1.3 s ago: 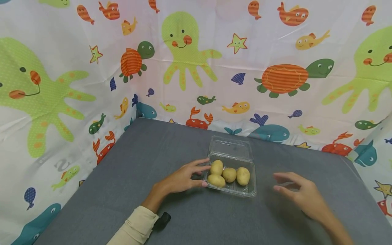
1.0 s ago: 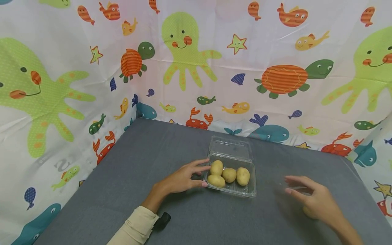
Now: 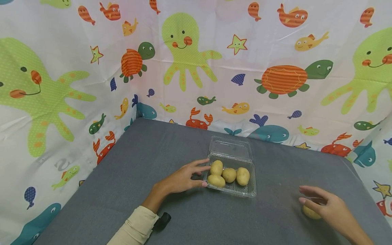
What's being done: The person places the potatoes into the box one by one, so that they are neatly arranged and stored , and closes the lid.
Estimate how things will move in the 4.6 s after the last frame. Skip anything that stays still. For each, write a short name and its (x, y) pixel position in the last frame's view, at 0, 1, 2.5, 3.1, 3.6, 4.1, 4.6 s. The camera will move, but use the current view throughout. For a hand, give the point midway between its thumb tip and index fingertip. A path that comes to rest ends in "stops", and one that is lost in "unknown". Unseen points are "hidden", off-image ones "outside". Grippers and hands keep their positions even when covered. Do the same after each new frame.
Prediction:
yellow potato: (313, 210) (313, 210) (314, 212) (313, 211) (308, 203) (301, 195) (293, 190)
right hand: (298, 191) (303, 201) (308, 209) (307, 207) (303, 199) (297, 190) (288, 187)

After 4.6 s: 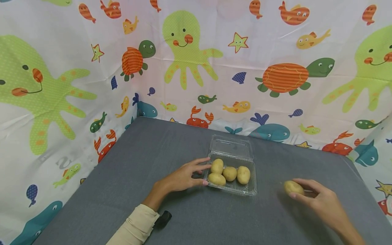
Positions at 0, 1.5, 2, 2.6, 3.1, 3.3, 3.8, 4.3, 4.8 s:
yellow potato: (294, 189) (271, 177) (265, 176) (256, 176) (249, 177) (247, 178) (244, 180) (242, 182) (240, 182)
right hand: (289, 186) (269, 175) (262, 175) (254, 175) (248, 176) (246, 177) (243, 179) (240, 180) (238, 181)

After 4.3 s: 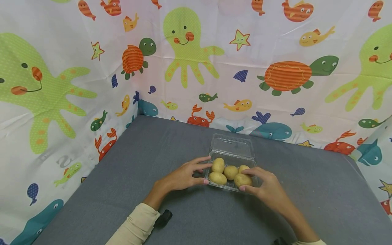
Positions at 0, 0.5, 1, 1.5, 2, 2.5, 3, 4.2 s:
right hand: (241, 179) (239, 180) (238, 180) (239, 181) (240, 180) (242, 176) (243, 168) (248, 152)

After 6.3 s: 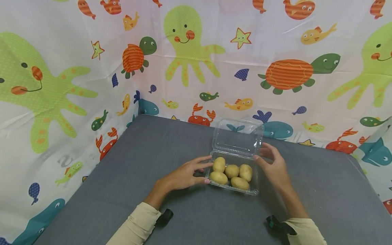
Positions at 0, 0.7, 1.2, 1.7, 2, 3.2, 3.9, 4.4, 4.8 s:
clear plastic box with hinged lid: (235, 161) (235, 162) (235, 167) (234, 170) stops
left hand: (213, 172) (214, 171) (213, 171) (213, 171) (213, 171) (209, 159) (212, 164) stops
right hand: (259, 148) (267, 146) (269, 152) (265, 159) (262, 163) (254, 171) stops

